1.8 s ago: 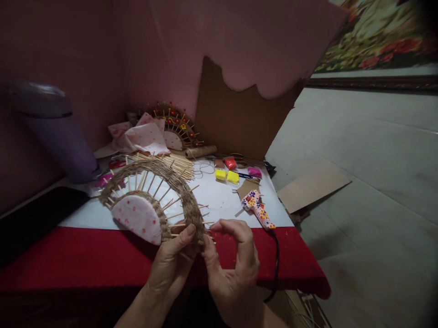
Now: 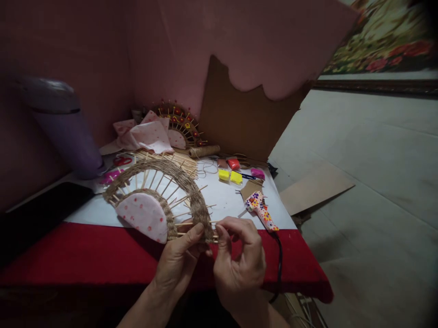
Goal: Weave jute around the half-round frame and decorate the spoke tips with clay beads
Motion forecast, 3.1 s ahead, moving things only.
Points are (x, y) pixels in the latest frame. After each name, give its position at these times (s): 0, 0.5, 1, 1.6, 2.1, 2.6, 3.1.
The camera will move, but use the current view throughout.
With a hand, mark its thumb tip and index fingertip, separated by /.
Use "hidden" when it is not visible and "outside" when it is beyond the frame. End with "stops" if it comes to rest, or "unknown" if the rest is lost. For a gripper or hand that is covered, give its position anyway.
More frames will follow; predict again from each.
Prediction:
left hand: (203, 226)/(204, 223) (204, 225)/(205, 222) (203, 226)/(203, 225) (204, 225)/(204, 224) (204, 224)/(205, 221) (199, 222)/(201, 210) (170, 226)/(163, 208)
right hand: (224, 230)/(225, 226) (267, 252)/(276, 246) (240, 258)/(239, 274) (194, 183)/(192, 194) (191, 191)/(196, 176) (202, 178)/(199, 193) (230, 179)/(219, 191)

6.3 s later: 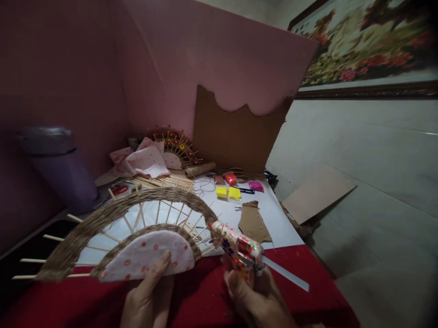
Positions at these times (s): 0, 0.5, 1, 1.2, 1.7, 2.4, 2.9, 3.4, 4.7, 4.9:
half-round jute and stick fan frame: (140, 232) (139, 236) (134, 239) (132, 239) (132, 239) (133, 239) (135, 238) (142, 231) stops
floral hot glue gun: hidden hidden (231, 238) (230, 236) (229, 235) (229, 236) (230, 238) hidden (262, 224) (262, 224)
left hand: (165, 253)/(165, 245) (168, 260)/(167, 250) (170, 259)/(168, 254) (173, 257)/(167, 254) (174, 258)/(166, 256) (169, 264)/(169, 253) (169, 258)/(167, 250) (167, 255)/(166, 244) (167, 252)/(166, 241) (170, 252)/(163, 237)

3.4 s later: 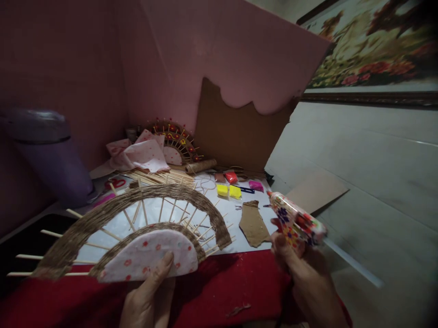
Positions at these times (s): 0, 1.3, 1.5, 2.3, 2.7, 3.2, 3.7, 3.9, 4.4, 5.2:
half-round jute and stick fan frame: (142, 230) (144, 229) (145, 229) (146, 229) (177, 225) (204, 183) (196, 185) stops
left hand: (168, 255)/(167, 244) (168, 251)/(167, 240) (171, 252)/(163, 236) (169, 253)/(164, 237) (169, 244)/(163, 227) (199, 192)/(199, 186) (198, 198)/(194, 192) stops

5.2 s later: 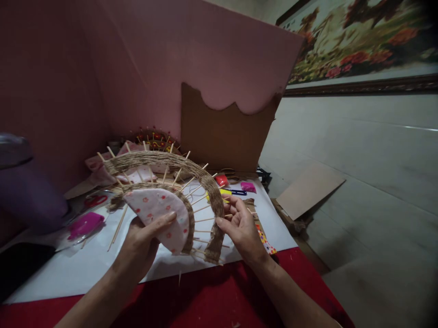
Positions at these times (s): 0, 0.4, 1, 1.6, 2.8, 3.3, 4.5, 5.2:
half-round jute and stick fan frame: (169, 196) (166, 194) (165, 195) (164, 195) (160, 194) stops
left hand: (176, 213)/(173, 205) (172, 211)/(169, 204) (167, 209)/(164, 203) (167, 209)/(163, 204) (169, 210)/(163, 206) (167, 210)/(161, 205) (167, 210)/(162, 206) (164, 213)/(160, 206)
right hand: (216, 217)/(222, 197) (215, 219)/(222, 196) (222, 220)/(211, 211) (222, 222)/(210, 214) (216, 226)/(204, 214) (216, 226)/(206, 211) (215, 229)/(208, 215) (225, 225)/(214, 221)

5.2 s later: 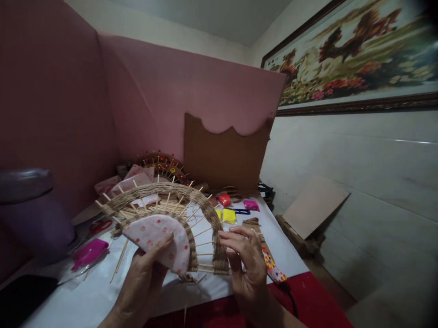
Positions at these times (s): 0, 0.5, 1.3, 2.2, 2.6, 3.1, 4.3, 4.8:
half-round jute and stick fan frame: (166, 219) (167, 220) (168, 219) (215, 266) (216, 267) (220, 268) (224, 278) (225, 277)
left hand: (171, 237)/(167, 230) (175, 236)/(170, 231) (173, 234)/(167, 229) (187, 270)/(208, 259) (189, 278)/(212, 269) (192, 278)/(215, 268) (200, 283)/(226, 275) (201, 282)/(226, 275)
right hand: (232, 249)/(221, 244) (230, 251)/(217, 244) (235, 242)/(236, 248) (248, 215)/(244, 222) (247, 217)/(241, 223) (260, 205)/(256, 214) (224, 211)/(223, 216) (235, 197)/(234, 204)

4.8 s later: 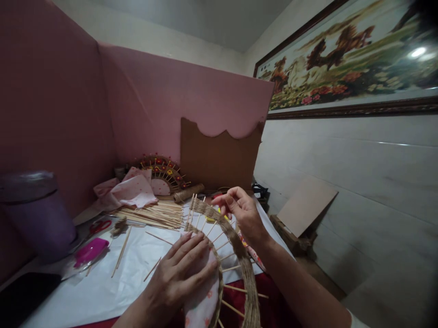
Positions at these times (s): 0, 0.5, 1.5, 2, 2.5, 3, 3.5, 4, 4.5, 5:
half-round jute and stick fan frame: (218, 264) (217, 264) (219, 263) (198, 257) (124, 207) (149, 211) (160, 213) (165, 217) (164, 219) (158, 215)
left hand: (197, 269)/(219, 263) (193, 265)/(213, 258) (197, 272)/(214, 263) (175, 249)/(192, 235) (154, 222)/(146, 213) (161, 229)/(161, 219) (163, 228)/(161, 222) (167, 230)/(165, 226) (166, 231)/(166, 229) (161, 226)/(159, 223)
right hand: (226, 194)/(226, 201) (275, 179)/(280, 191) (229, 214)/(222, 216) (269, 189)/(256, 206) (263, 197)/(265, 203) (304, 223)/(311, 230) unknown

